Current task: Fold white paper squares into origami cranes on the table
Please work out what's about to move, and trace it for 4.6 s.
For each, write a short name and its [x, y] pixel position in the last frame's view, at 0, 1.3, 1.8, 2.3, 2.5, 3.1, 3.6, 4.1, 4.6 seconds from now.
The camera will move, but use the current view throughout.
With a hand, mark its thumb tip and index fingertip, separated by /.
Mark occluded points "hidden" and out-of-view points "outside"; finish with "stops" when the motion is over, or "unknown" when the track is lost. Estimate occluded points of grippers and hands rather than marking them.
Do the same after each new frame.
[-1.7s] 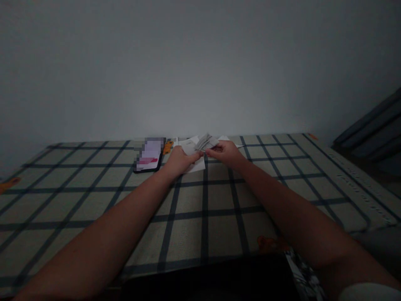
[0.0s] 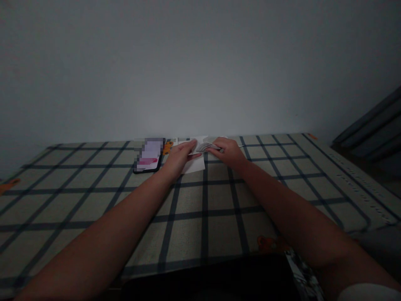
folded white printed paper: [202, 146] [201, 152] [204, 151] [207, 168] [208, 168] [210, 166] [210, 166] [211, 170] [214, 148]
right hand: [206, 150]/[211, 154] [205, 157]/[204, 154] [211, 144]/[215, 147] [207, 158]/[206, 160] [207, 157]/[208, 160] [207, 157]/[213, 160] [208, 157]/[212, 161] [210, 171]/[211, 171] [209, 146]/[207, 146]

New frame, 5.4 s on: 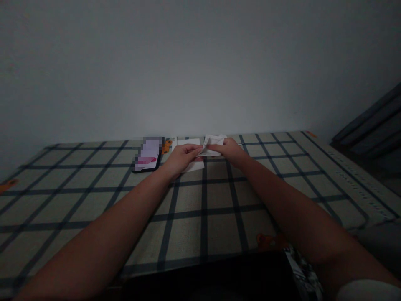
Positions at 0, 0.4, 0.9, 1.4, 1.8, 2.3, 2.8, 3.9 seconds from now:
folded white printed paper: [212, 145] [208, 162] [208, 164] [200, 145] [202, 148] [202, 152] [204, 153] [206, 159]
left hand: [206, 151]/[206, 151] [202, 148]/[205, 150] [203, 155]/[202, 157] [198, 146]/[194, 148] [200, 148]/[198, 142] [202, 148]/[203, 148] [204, 150]/[204, 152] [207, 154]/[206, 156]
right hand: [206, 148]/[206, 148] [205, 161]/[211, 164] [206, 151]/[215, 159] [217, 131]/[217, 138] [207, 145]/[208, 146] [204, 150]/[203, 149] [206, 149]/[207, 150] [207, 151]/[206, 152]

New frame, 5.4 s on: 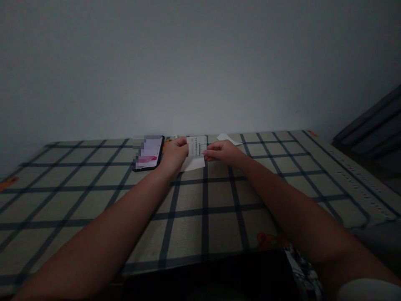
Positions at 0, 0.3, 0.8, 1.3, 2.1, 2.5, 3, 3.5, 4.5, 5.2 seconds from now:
folded white printed paper: [197, 146] [199, 145] [200, 145] [202, 153] [205, 150] [208, 147] [202, 153] [202, 155] [197, 150] [198, 153]
left hand: [198, 143]/[196, 142] [193, 135]/[199, 142] [202, 146]/[200, 142] [206, 150]/[203, 154] [206, 151]/[202, 155] [205, 153]/[205, 154] [201, 144]/[202, 148] [205, 150]/[202, 153] [195, 143]/[197, 145] [198, 144]/[200, 146]
right hand: [203, 154]/[203, 155] [207, 150]/[207, 153] [208, 145]/[209, 149] [205, 151]/[209, 154] [207, 145]/[213, 150] [211, 138]/[213, 144] [206, 148]/[208, 153] [206, 151]/[208, 154] [204, 155]/[202, 148] [205, 152]/[204, 156]

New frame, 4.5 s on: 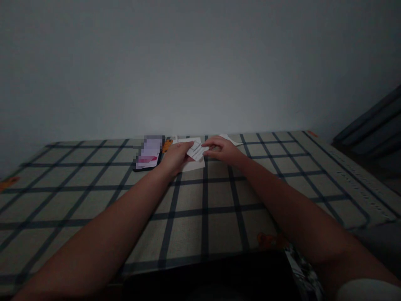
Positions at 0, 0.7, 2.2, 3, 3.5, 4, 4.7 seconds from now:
left hand: [195, 143]/[197, 146] [198, 144]/[200, 146] [203, 156]/[203, 144] [205, 153]/[202, 139] [206, 153]/[200, 136] [207, 155]/[205, 138] [201, 152]/[198, 137]
right hand: [204, 155]/[202, 149] [205, 153]/[204, 157] [202, 153]/[201, 154] [204, 149]/[199, 143] [208, 148]/[200, 143] [207, 148]/[199, 144] [204, 148]/[203, 140]

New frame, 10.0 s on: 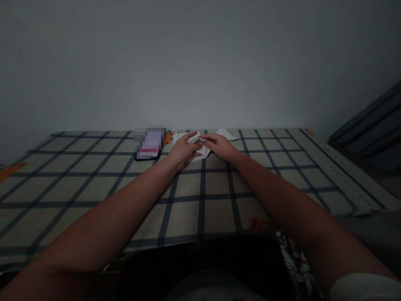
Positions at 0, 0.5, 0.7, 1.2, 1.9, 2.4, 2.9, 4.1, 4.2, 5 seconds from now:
left hand: [203, 147]/[198, 132] [203, 148]/[199, 133] [203, 148]/[199, 133] [203, 147]/[198, 133] [201, 145]/[198, 133] [202, 144]/[197, 132] [202, 145]/[194, 127] [204, 145]/[195, 130] [203, 145]/[194, 130] [201, 142]/[190, 125]

